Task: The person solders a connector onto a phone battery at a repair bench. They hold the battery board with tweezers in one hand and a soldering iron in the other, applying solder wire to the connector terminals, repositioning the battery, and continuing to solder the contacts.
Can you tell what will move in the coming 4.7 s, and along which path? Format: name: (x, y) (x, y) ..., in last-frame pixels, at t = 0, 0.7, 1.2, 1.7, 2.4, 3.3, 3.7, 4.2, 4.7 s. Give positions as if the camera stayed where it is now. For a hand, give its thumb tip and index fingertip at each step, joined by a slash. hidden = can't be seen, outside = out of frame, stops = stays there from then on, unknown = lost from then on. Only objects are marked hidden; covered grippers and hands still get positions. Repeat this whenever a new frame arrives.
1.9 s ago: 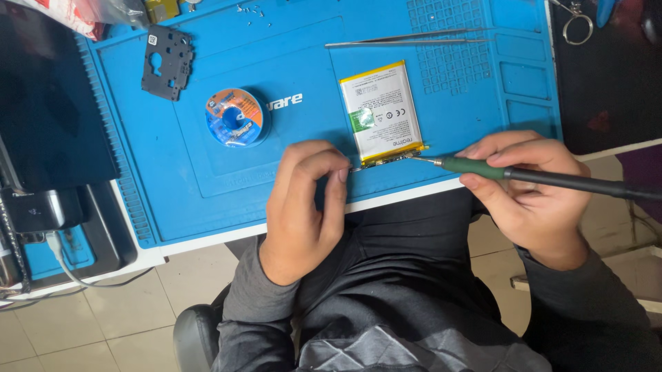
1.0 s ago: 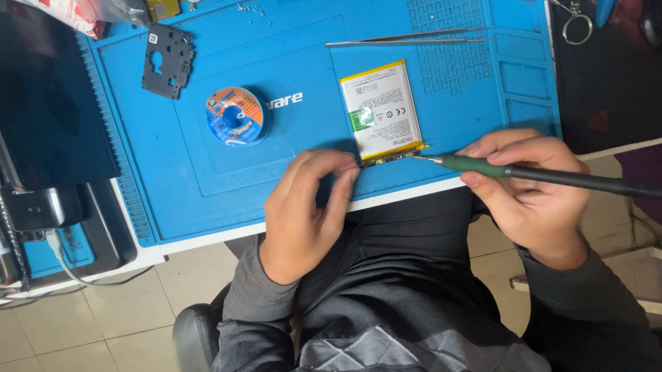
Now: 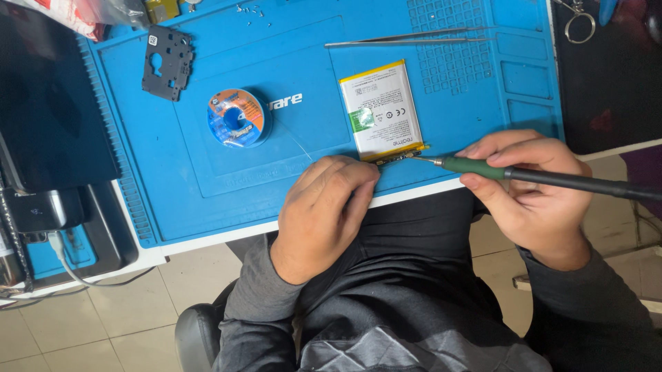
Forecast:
long metal tweezers: (405, 39) (405, 39) (405, 39) (405, 39) hidden (175, 157) (281, 184) (316, 187) (316, 181)
left hand: (376, 181)/(370, 171) (369, 182)/(361, 171) (351, 217)/(350, 200) outside unknown

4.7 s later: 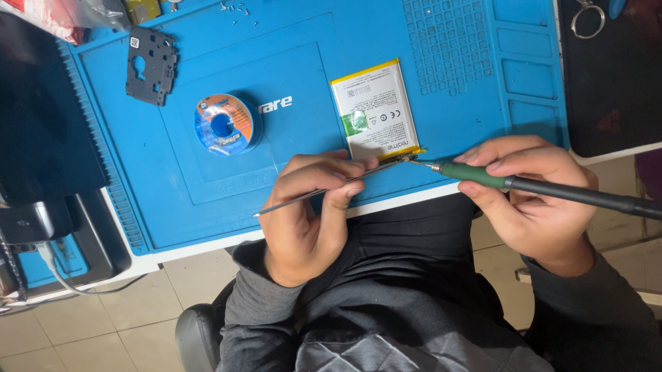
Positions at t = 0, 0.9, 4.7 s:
long metal tweezers: (327, 188) (328, 184) (325, 172)
right hand: (464, 181)/(495, 162) (468, 180)/(499, 161) outside

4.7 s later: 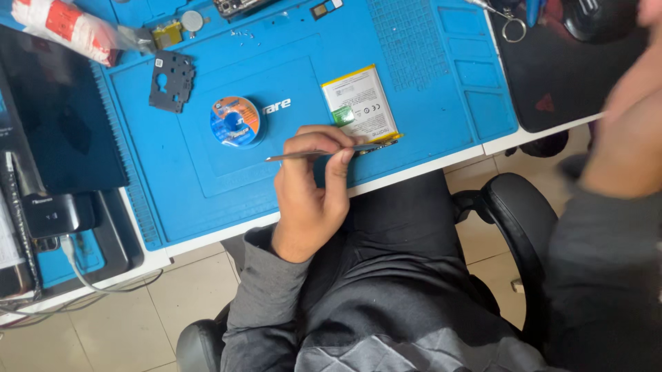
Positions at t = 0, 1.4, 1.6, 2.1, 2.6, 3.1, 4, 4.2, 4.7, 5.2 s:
green and black soldering iron: hidden (549, 77) (533, 95) (456, 180) (450, 185) (446, 182) stops
long metal tweezers: (323, 153) (166, 166) (248, 177) (288, 169) (293, 163) (302, 165) (306, 164) (306, 163) (306, 165) hidden
left hand: (343, 149)/(332, 144) (226, 185)/(166, 154) (281, 194)/(293, 177) (310, 187)/(304, 180) (324, 178)/(320, 171) (328, 182)/(322, 175) (333, 180)/(327, 172) stops
right hand: outside/(652, 4) (544, 100)/(533, 91) (533, 119)/(519, 108) (428, 186)/(438, 173) (421, 187)/(431, 179) (418, 190)/(427, 176) stops

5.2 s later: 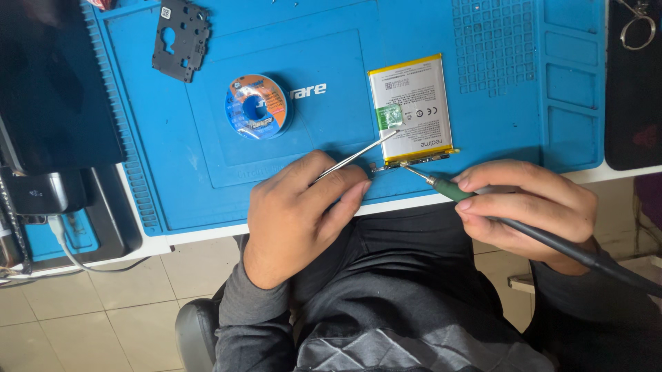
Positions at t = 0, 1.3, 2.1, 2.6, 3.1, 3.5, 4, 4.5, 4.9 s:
green and black soldering iron: (490, 212) (497, 211) (503, 208) (498, 204) stops
right hand: (452, 209)/(470, 201) (460, 208)/(477, 200) (462, 202)/(478, 190) (462, 198)/(477, 185) (465, 201)/(480, 188) (464, 196)/(477, 183) stops

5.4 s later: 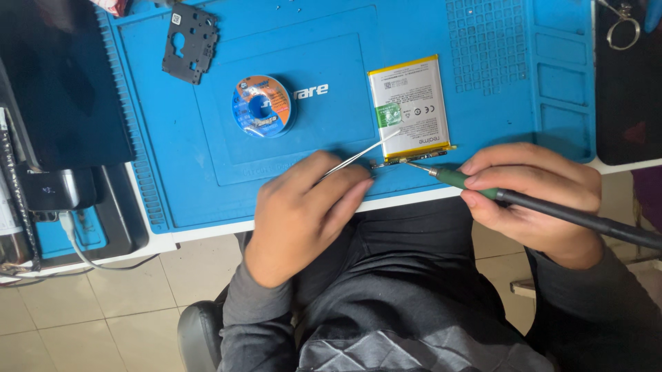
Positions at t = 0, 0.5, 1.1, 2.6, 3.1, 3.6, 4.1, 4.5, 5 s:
long metal tweezers: (337, 167) (98, 217) (286, 175) (313, 185) stops
left hand: (361, 188)/(356, 177) (142, 227)/(84, 194) (328, 178)/(301, 167) (350, 182)/(326, 178) (353, 180)/(328, 176) stops
right hand: (461, 189)/(473, 178) (457, 188)/(470, 175) (462, 192)/(488, 175) stops

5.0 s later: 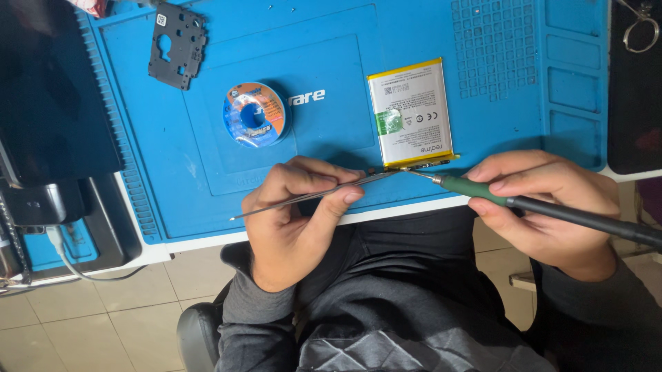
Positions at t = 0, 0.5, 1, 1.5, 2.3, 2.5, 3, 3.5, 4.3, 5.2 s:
green and black soldering iron: (510, 200) (509, 200) (507, 200) (507, 203) (504, 207) (504, 207) (505, 205) (500, 205) (508, 200) (626, 193)
left hand: (352, 190)/(329, 187) (355, 190)/(329, 187) (354, 190)/(328, 186) (354, 188)/(330, 186) (352, 184)/(328, 183) (353, 185)/(329, 184) (353, 183)/(331, 184) (353, 182)/(329, 185) (354, 181)/(330, 184) (349, 177)/(324, 183)
right hand: (474, 200)/(496, 181) (476, 202)/(498, 183) (474, 204)/(496, 183) (471, 201)/(495, 183) (467, 203)/(493, 186) (467, 203)/(492, 188) (471, 205)/(494, 188) (463, 205)/(488, 188) (471, 201)/(495, 183) (596, 179)/(641, 165)

